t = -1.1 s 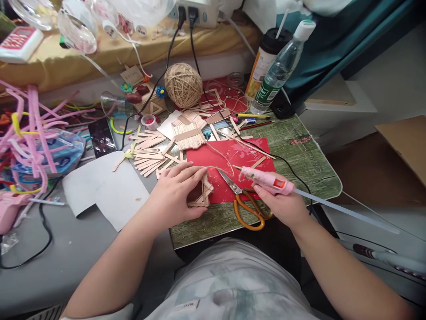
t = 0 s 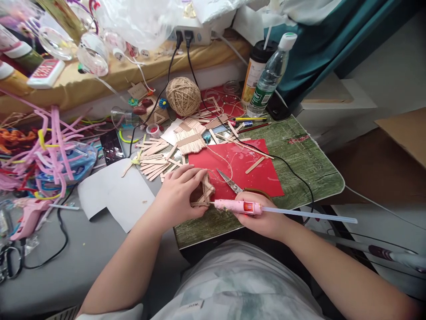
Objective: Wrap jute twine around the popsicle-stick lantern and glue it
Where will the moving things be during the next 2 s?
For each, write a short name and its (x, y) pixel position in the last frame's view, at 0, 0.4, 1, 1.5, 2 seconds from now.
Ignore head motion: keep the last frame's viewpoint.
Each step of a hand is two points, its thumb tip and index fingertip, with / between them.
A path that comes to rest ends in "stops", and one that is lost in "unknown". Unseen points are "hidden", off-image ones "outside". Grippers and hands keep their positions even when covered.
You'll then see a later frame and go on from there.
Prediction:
pink hot glue gun: (239, 207) (239, 207) (240, 210) (239, 213) (240, 216)

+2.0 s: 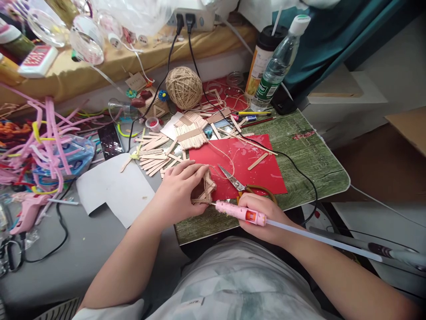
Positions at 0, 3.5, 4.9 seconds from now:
pink hot glue gun: (242, 213) hidden (283, 157)
jute twine strand: (228, 159) (228, 159) (214, 163)

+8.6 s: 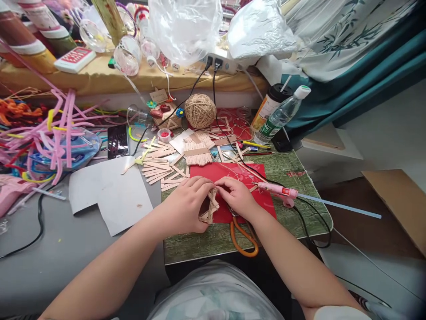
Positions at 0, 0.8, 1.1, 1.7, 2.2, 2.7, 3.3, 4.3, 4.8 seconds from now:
popsicle-stick lantern: (208, 206) (210, 204) (211, 204) (212, 197) (212, 195) (198, 189) (189, 185) (174, 178) (180, 180)
jute twine strand: (216, 185) (216, 183) (215, 184) (229, 186) (225, 183) (220, 182) (216, 185) (235, 181) (218, 194)
left hand: (204, 219)/(218, 190) (206, 219)/(220, 186) (205, 218)/(221, 188) (208, 218)/(224, 205) (207, 215)/(221, 196) (202, 205)/(193, 162) (190, 184)/(188, 163) (165, 169)/(171, 161) (182, 178)/(185, 161)
right hand: (216, 187)/(212, 187) (216, 185)/(213, 188) (216, 186)/(213, 188) (231, 191)/(228, 189) (227, 188)/(224, 187) (224, 187)/(219, 187) (225, 199)/(221, 199) (253, 198)/(248, 201) (231, 217)/(223, 219)

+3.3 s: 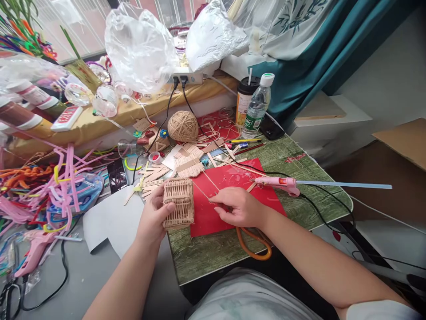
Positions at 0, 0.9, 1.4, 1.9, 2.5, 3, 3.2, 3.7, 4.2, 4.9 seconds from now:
popsicle-stick lantern: (178, 203) (166, 199) (170, 200) (173, 203) (187, 210) (189, 213) (190, 214) (190, 212) (189, 215) (191, 216)
jute twine strand: (205, 196) (214, 191) (198, 208) (185, 226) (190, 232) (194, 227) (193, 226) (192, 225) (189, 211) (187, 200)
left hand: (176, 203)/(175, 181) (153, 194)/(161, 183) (169, 199)/(173, 179) (177, 207)/(169, 181) (194, 224)/(184, 191) (195, 227)/(187, 195) (193, 227)/(187, 196) (194, 227)/(186, 197) (193, 226)/(188, 199) (193, 231)/(192, 200)
right hand: (217, 208)/(213, 208) (235, 203)/(231, 208) (215, 229)/(207, 233) (194, 245)/(185, 249) (197, 240)/(190, 244) (199, 228)/(194, 232) (196, 225)/(194, 228) (192, 222)/(196, 224) (194, 214)/(190, 215) (190, 198)/(190, 200)

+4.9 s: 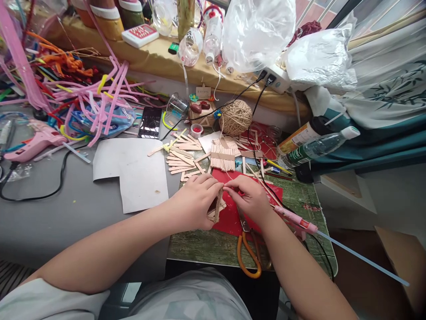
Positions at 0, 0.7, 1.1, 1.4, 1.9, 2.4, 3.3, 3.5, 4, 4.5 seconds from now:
popsicle-stick lantern: (216, 204) (216, 205) (217, 205) (216, 203) (219, 203) (219, 202) (229, 190) (230, 192) (210, 164) (209, 161)
jute twine strand: (222, 188) (225, 183) (225, 183) (224, 183) (225, 183) (225, 183) (241, 178) (240, 178) (237, 175) (240, 179)
left hand: (211, 218)/(224, 191) (211, 216)/(228, 189) (210, 216)/(225, 194) (210, 215)/(227, 191) (212, 214)/(230, 188) (212, 213)/(229, 186) (218, 206)/(240, 191) (218, 207)/(240, 189) (216, 194)/(193, 135) (215, 171)/(197, 135)
right hand: (227, 189)/(225, 190) (227, 184)/(225, 186) (226, 183)/(225, 187) (226, 184)/(223, 186) (226, 187)/(223, 189) (228, 187)/(224, 188) (244, 183)/(240, 183) (243, 184)/(238, 183) (247, 189)/(240, 182) (246, 196)/(242, 186)

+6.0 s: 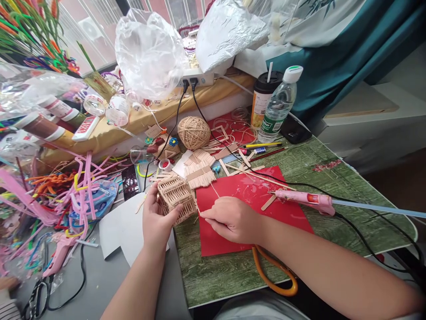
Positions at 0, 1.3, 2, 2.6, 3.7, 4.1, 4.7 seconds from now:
popsicle-stick lantern: (177, 198) hidden (192, 216) (193, 216) (190, 218) (190, 218) (194, 235)
jute twine strand: (199, 212) (200, 224) (201, 233) (200, 232) (194, 231) (194, 230) (192, 217)
right hand: (209, 220)/(201, 220) (206, 232)/(203, 233) (205, 235)/(205, 241) (203, 234)/(207, 241) (198, 234)/(198, 237) (198, 231)/(198, 232) (197, 215)/(194, 218)

